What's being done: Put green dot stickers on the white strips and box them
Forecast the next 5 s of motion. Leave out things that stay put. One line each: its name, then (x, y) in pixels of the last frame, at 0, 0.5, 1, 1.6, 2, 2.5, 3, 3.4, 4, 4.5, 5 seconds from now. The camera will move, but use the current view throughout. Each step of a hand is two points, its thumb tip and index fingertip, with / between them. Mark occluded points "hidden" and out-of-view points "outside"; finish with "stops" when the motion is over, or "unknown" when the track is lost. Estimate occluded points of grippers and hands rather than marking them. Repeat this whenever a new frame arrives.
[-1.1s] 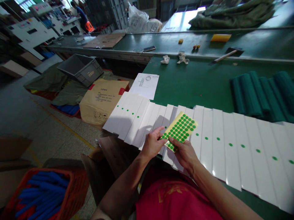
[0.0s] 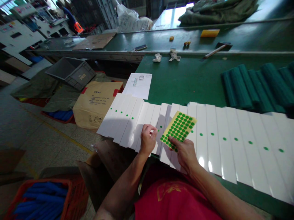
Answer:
yellow sheet of green dot stickers: (178, 130) (180, 131) (178, 129) (176, 131) (175, 131) (176, 131) (169, 128) (184, 127) (192, 131) (170, 125) (160, 122)
left hand: (156, 130)/(157, 131) (151, 128)/(152, 127) (163, 138)/(164, 135) (160, 138)/(162, 140) (144, 127)/(146, 128) (144, 127)/(143, 126) (133, 132)/(124, 124) (139, 131)/(127, 121) (159, 132)/(157, 128) (152, 135)/(154, 134) (142, 130)/(145, 132)
right hand: (169, 137)/(170, 137) (171, 137)/(173, 137) (168, 136)/(170, 136) (167, 137)/(169, 137) (167, 138)/(169, 137) (166, 138)/(169, 137) (160, 136)/(163, 136) (173, 134)/(176, 133) (183, 140)/(182, 138) (159, 132)/(161, 133) (151, 127)/(154, 129)

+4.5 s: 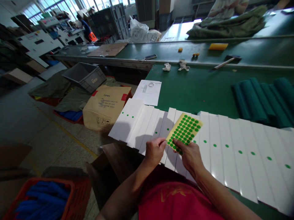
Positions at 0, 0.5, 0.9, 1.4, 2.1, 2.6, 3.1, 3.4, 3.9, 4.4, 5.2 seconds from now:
yellow sheet of green dot stickers: (184, 133) (174, 130) (178, 131) (177, 131) (173, 127) (171, 126) (144, 119) (139, 117) (183, 125) (175, 127) (162, 131)
bunch of white strips: (126, 120) (126, 120) (126, 120) (126, 120) (128, 119) (135, 124) (136, 127) (140, 127) (164, 136) (189, 141) (191, 137)
left hand: (165, 141)/(167, 140) (155, 136)/(157, 138) (148, 128)/(149, 129) (145, 126)/(138, 117) (132, 125)/(124, 113) (132, 120)/(125, 114) (138, 124)/(130, 114) (139, 125)/(131, 113) (161, 130)/(155, 114) (186, 135)/(181, 127) (153, 134)/(157, 130)
right hand: (173, 139)/(175, 140) (164, 134)/(167, 136) (167, 134)/(170, 135) (166, 134)/(169, 135) (163, 131)/(166, 133) (161, 132)/(163, 132) (144, 125)/(144, 126) (143, 124)/(143, 126) (173, 133)/(172, 130) unknown

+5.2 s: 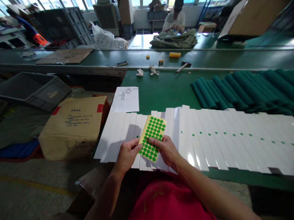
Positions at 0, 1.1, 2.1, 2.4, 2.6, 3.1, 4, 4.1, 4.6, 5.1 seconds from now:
yellow sheet of green dot stickers: (152, 138) (146, 152) (137, 156) (137, 157) (137, 157) (138, 162) (138, 171) (138, 169) (136, 160) (137, 156)
left hand: (144, 144)/(147, 138) (140, 153)/(139, 143) (138, 146)/(141, 139) (139, 138)/(142, 135) (140, 138)/(143, 136) (141, 139)/(141, 143) (128, 135)/(129, 136) (129, 135)/(130, 136) (131, 134)/(132, 135) (136, 138)/(138, 139)
right hand: (150, 139)/(147, 139) (150, 137)/(150, 139) (142, 138)/(144, 142) (141, 140)/(143, 144) (142, 139)/(145, 145) (141, 141)/(146, 147) (142, 150)/(146, 157) (142, 148)/(146, 156) (141, 141)/(145, 149) (140, 139)/(144, 146)

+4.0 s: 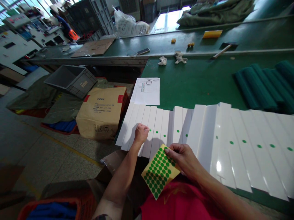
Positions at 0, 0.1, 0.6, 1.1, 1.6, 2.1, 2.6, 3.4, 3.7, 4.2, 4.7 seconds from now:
yellow sheet of green dot stickers: (160, 171) (160, 168) (158, 159) (159, 155) (157, 152) (157, 152) (157, 150) (158, 151) (157, 149) (153, 149) (153, 148)
green dot sticker: (150, 130) (151, 130) (147, 128) (142, 126) stops
green dot sticker: hidden hidden hidden hidden (147, 126) (144, 126) (137, 123) stops
left hand: (148, 129)/(149, 130) (148, 129)/(149, 130) (152, 129)/(152, 131) (159, 136)/(161, 137) (146, 127)/(147, 127) (142, 126)/(143, 127) (156, 133)/(157, 133) (156, 135)/(156, 138) (151, 131)/(151, 134) (135, 123)/(136, 125) (136, 123)/(134, 120)
right hand: (165, 149)/(169, 158) (165, 148)/(169, 157) (165, 140)/(169, 149) (163, 138)/(166, 146) (163, 135)/(166, 143) (163, 135)/(166, 143) (162, 134)/(165, 142) (162, 134)/(165, 142) (161, 132)/(163, 139) stops

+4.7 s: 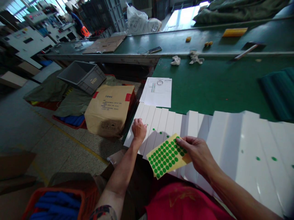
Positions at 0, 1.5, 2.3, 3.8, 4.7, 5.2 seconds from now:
left hand: (146, 125)/(144, 122) (166, 139)/(168, 140) (140, 123)/(140, 124) (163, 143)/(165, 141) (161, 140)/(162, 143) (140, 126)/(140, 126)
right hand: (176, 139)/(177, 147) (170, 140)/(170, 143) (168, 140)/(170, 144) (171, 141)/(171, 143) (168, 141)/(169, 144) (169, 139)/(170, 144)

